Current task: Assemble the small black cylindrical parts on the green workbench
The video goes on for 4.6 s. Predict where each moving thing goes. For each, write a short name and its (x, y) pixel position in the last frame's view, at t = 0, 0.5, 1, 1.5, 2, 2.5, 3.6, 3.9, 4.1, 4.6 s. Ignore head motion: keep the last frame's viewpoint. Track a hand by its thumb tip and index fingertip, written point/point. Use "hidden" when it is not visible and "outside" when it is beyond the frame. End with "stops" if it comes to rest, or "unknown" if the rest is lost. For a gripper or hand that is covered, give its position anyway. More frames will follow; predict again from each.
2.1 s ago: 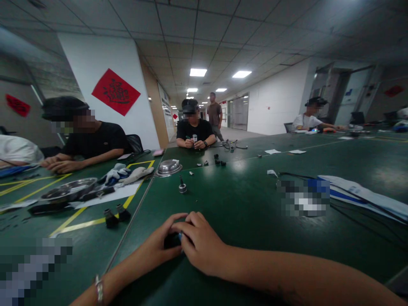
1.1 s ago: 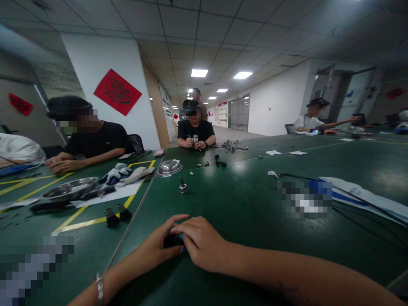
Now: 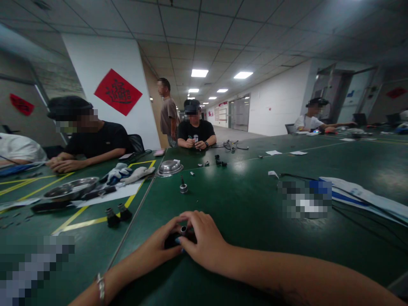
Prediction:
black cylindrical part with metal tip: (178, 235) (178, 230) (135, 221) (108, 215) (117, 212) hidden (115, 229) stops
black cylindrical part with metal tip: (112, 218) (112, 218) hidden hidden hidden hidden (178, 237) stops
left hand: (183, 248)/(190, 219) (179, 232)/(184, 224) (134, 212)/(134, 204) (120, 213)/(113, 205) (119, 214)/(122, 210) (116, 216)/(126, 211) (178, 238)/(188, 227) (182, 246)/(193, 223) (184, 246)/(194, 217) (183, 247)/(185, 210)
right hand: (183, 239)/(179, 220) (191, 230)/(183, 212) (190, 237)/(177, 224) (189, 241)/(176, 233) (190, 245)/(174, 240) (189, 249)/(173, 244) (187, 247)/(174, 237) (188, 242)/(176, 233) (189, 238)/(180, 232) (188, 231)/(182, 234)

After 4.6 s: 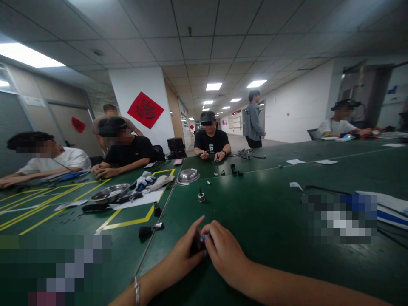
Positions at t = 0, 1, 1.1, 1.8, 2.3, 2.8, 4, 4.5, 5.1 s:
black cylindrical part with metal tip: (200, 242) (199, 247) (199, 247) (198, 247) (199, 249) (201, 247) (197, 249) (197, 241) (141, 216)
left hand: (203, 254)/(204, 218) (206, 260)/(209, 224) (205, 259)/(209, 224) (207, 259)/(212, 226) (208, 260)/(214, 230) (209, 259)/(215, 235) (209, 259)/(213, 248) (204, 247)/(207, 239) (144, 214)/(139, 214)
right hand: (207, 239)/(202, 241) (204, 248)/(197, 243) (205, 248)/(199, 245) (206, 248)/(201, 246) (209, 252)/(201, 248) (207, 249)/(203, 245) (208, 249)/(199, 248) (210, 248)/(199, 236) (206, 258)/(194, 254)

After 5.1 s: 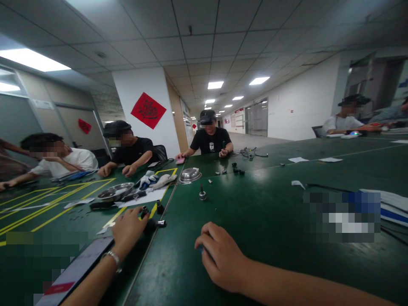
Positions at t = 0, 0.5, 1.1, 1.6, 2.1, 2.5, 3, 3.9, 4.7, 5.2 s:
black cylindrical part with metal tip: (154, 224) (154, 224) (165, 221) (171, 222) (183, 226) (186, 229) (188, 231) (193, 241) stops
left hand: (147, 211)/(142, 211) (151, 209)/(144, 209) (166, 219)/(165, 223) (179, 222)/(175, 225) (185, 227)/(190, 219) (190, 234)/(190, 226) (195, 233)/(194, 233) (205, 250)/(207, 241) stops
right hand: (206, 254)/(195, 249) (206, 256)/(195, 251) (206, 256)/(195, 253) (206, 256)/(196, 252) (206, 251)/(196, 238) (207, 250)/(200, 248) (207, 250)/(211, 246) (207, 241)/(197, 240) (208, 245)/(196, 243) (206, 244)/(200, 243)

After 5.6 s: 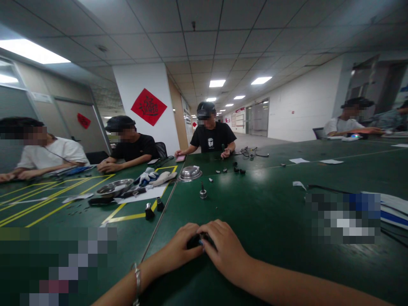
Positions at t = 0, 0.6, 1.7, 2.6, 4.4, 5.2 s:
black cylindrical part with metal tip: (196, 241) (196, 241) (199, 235) (163, 213) stops
black cylindrical part with metal tip: (149, 212) (149, 212) (149, 212) hidden hidden (196, 236)
left hand: (205, 249)/(208, 239) (204, 249)/(207, 240) (202, 240)/(206, 231) (156, 208)/(155, 197) (167, 223)/(166, 222) (191, 238)/(198, 217)
right hand: (205, 242)/(198, 237) (205, 243)/(198, 238) (211, 234)/(207, 215) (209, 243)/(200, 229) (207, 251)/(196, 246) (206, 253)/(195, 246)

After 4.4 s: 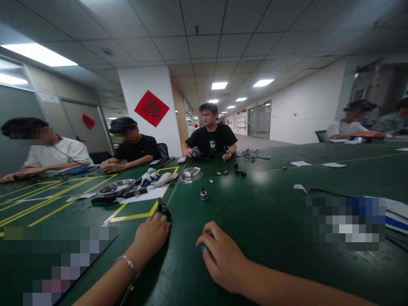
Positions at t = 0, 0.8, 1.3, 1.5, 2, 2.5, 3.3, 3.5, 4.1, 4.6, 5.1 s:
black cylindrical part with metal tip: hidden (196, 237) (194, 233) (195, 235) (194, 246) (198, 243) (200, 246) (200, 247) (199, 242) (193, 240) (158, 233)
left hand: (167, 224)/(166, 223) (191, 240)/(199, 218) (194, 235)/(195, 216) (196, 239)/(200, 219) (204, 261)/(208, 242) (204, 261)/(210, 237) (206, 259)/(210, 244) (205, 260)/(209, 244) (206, 256)/(208, 221) (203, 247)/(206, 242) (159, 234)/(162, 229)
right hand: (207, 253)/(196, 247) (206, 254)/(195, 247) (208, 250)/(201, 245) (212, 246)/(204, 245) (203, 247)/(198, 245) (203, 249)/(194, 232) (205, 249)/(199, 246) (204, 249)/(200, 246) (206, 245)/(200, 233) (209, 241)/(201, 229) (208, 246)/(197, 237)

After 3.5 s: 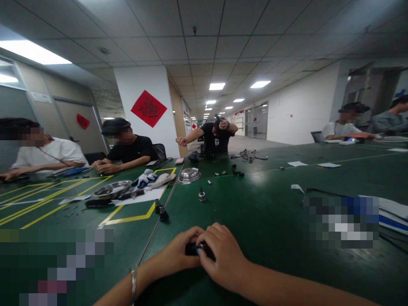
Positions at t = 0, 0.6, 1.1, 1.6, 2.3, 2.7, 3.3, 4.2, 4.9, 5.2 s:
black cylindrical part with metal tip: (163, 214) (163, 214) (163, 214) (163, 214) (163, 214) (163, 214) (163, 214) (163, 216) (169, 220) (170, 225)
black cylindrical part with metal tip: (198, 249) (197, 244) (192, 243) (155, 235) (146, 217) hidden hidden hidden (145, 220) (145, 220)
left hand: (204, 262)/(208, 246) (205, 258)/(206, 223) (202, 250)/(205, 244) (157, 236)/(159, 232) (154, 212)/(149, 199) (163, 217)/(164, 203) (153, 213)/(150, 202) (161, 214)/(164, 209) (170, 224)/(177, 217) (174, 226)/(181, 220)
right hand: (203, 252)/(198, 248) (205, 247)/(199, 235) (208, 243)/(199, 231) (207, 248)/(196, 239) (206, 249)/(196, 243) (206, 249)/(197, 243) (206, 251)/(196, 244) (205, 252)/(196, 249) stops

